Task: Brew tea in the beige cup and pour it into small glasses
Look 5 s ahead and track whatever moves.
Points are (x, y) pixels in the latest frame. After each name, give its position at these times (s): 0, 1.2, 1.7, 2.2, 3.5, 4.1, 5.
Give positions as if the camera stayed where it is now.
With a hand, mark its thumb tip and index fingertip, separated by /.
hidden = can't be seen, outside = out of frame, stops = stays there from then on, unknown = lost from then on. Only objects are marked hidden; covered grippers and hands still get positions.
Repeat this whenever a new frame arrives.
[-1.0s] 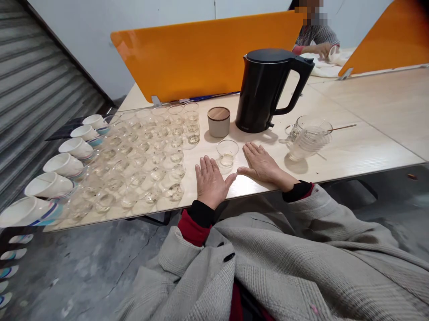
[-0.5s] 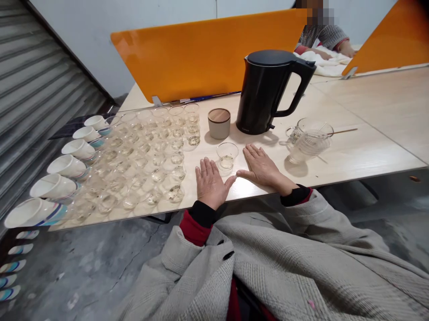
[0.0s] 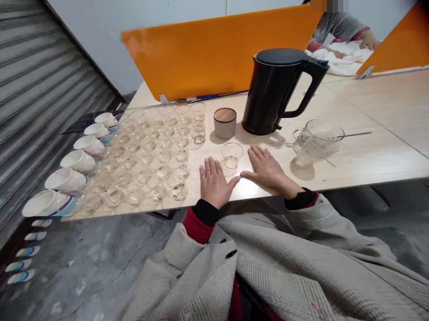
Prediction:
long gold spoon: (345, 136) (345, 136) (333, 135) (322, 128) (241, 154) (242, 157) (362, 116)

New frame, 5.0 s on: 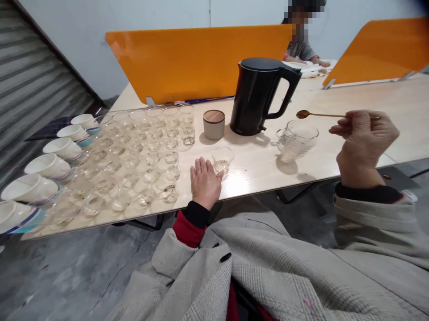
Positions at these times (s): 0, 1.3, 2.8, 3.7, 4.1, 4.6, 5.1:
long gold spoon: (332, 116) (316, 137) stops
small clear plastic cup: (222, 161) (222, 161) (222, 161) (211, 151) (192, 152) (189, 151) (187, 152)
left hand: (220, 171)/(207, 161) (229, 174)/(208, 160) (229, 174)/(209, 160) (227, 182)/(212, 167) stops
right hand: (353, 115)/(347, 115) (229, 175)/(232, 152) (229, 174)/(231, 153) (209, 157)/(215, 145) (192, 152)/(196, 141) (189, 154)/(193, 144) (278, 145)/(278, 134)

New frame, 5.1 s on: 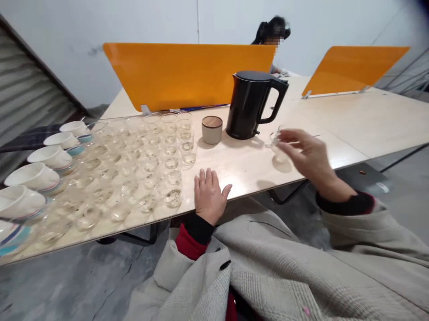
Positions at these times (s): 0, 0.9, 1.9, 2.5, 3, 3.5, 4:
small clear plastic cup: hidden (292, 140) (223, 154) stops
left hand: (228, 184)/(214, 171) (229, 183)/(216, 170) (218, 183)/(214, 173) (219, 184)/(215, 173) stops
right hand: (276, 144)/(274, 135) (296, 141)/(298, 145) (231, 153)/(231, 157) (236, 150)/(232, 142) (225, 158)/(223, 141) (210, 130)/(213, 113) (207, 125)/(210, 109)

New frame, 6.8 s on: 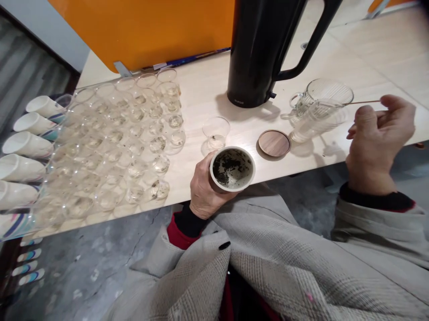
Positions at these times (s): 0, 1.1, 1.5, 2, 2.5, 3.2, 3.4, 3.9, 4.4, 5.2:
long gold spoon: (352, 103) (270, 147) (233, 167) (236, 161) (239, 170) (245, 170) (249, 161) (244, 174) (245, 159) (235, 167)
left hand: (242, 186)/(215, 153) (244, 187)/(215, 152) (243, 188)/(216, 155) (244, 190)/(216, 156) (245, 190)/(218, 158) (246, 191)/(218, 159) (246, 190)/(216, 159) (244, 196)/(217, 162) (244, 187)/(213, 157) (241, 185)/(211, 155)

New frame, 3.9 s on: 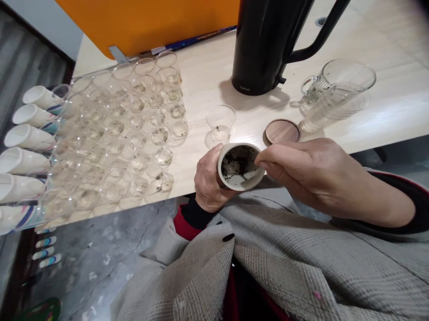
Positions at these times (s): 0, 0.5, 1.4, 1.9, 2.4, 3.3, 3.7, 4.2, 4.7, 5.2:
long gold spoon: (252, 166) (253, 150) (242, 158) (245, 168) (260, 162) (254, 166) (263, 163) (276, 137) (266, 139) (250, 168)
beige ceramic tea canister: (241, 168) (236, 163) (232, 162) (232, 164) (235, 165) (236, 164) (236, 164) (231, 160) (231, 160) (235, 163)
left hand: (250, 189)/(222, 154) (250, 179)/(218, 148) (247, 178)/(215, 146) (246, 181)/(215, 148) (247, 183)/(215, 149) (247, 181)/(215, 147) (247, 181)/(217, 149) (244, 175)/(214, 145) (244, 174)/(213, 146) (247, 176)/(215, 147)
right hand: (266, 166)/(263, 174) (264, 136)/(266, 145) (250, 157)/(247, 165) (261, 171)/(262, 185) (282, 172)/(293, 187) (279, 170)/(277, 184) (304, 160)/(286, 170) (318, 139)/(313, 135) (306, 139)/(298, 136) (274, 165)/(262, 169)

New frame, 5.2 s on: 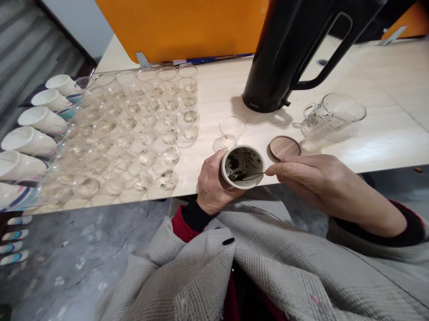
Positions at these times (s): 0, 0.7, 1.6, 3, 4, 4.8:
long gold spoon: (257, 174) (274, 133) (274, 109) (364, 118) stops
beige ceramic tea canister: (242, 169) (237, 163) (234, 163) (233, 160) (238, 158) (240, 158)
left hand: (251, 183)/(226, 152) (246, 181)/(222, 150) (241, 179)/(221, 150) (242, 176)/(219, 147) (247, 176)/(223, 147) (249, 175)/(227, 146)
right hand: (281, 173)/(270, 175) (309, 131)/(306, 127) (305, 115)/(300, 111) (400, 89)/(424, 68) (238, 127)/(236, 133) (268, 154)/(272, 135)

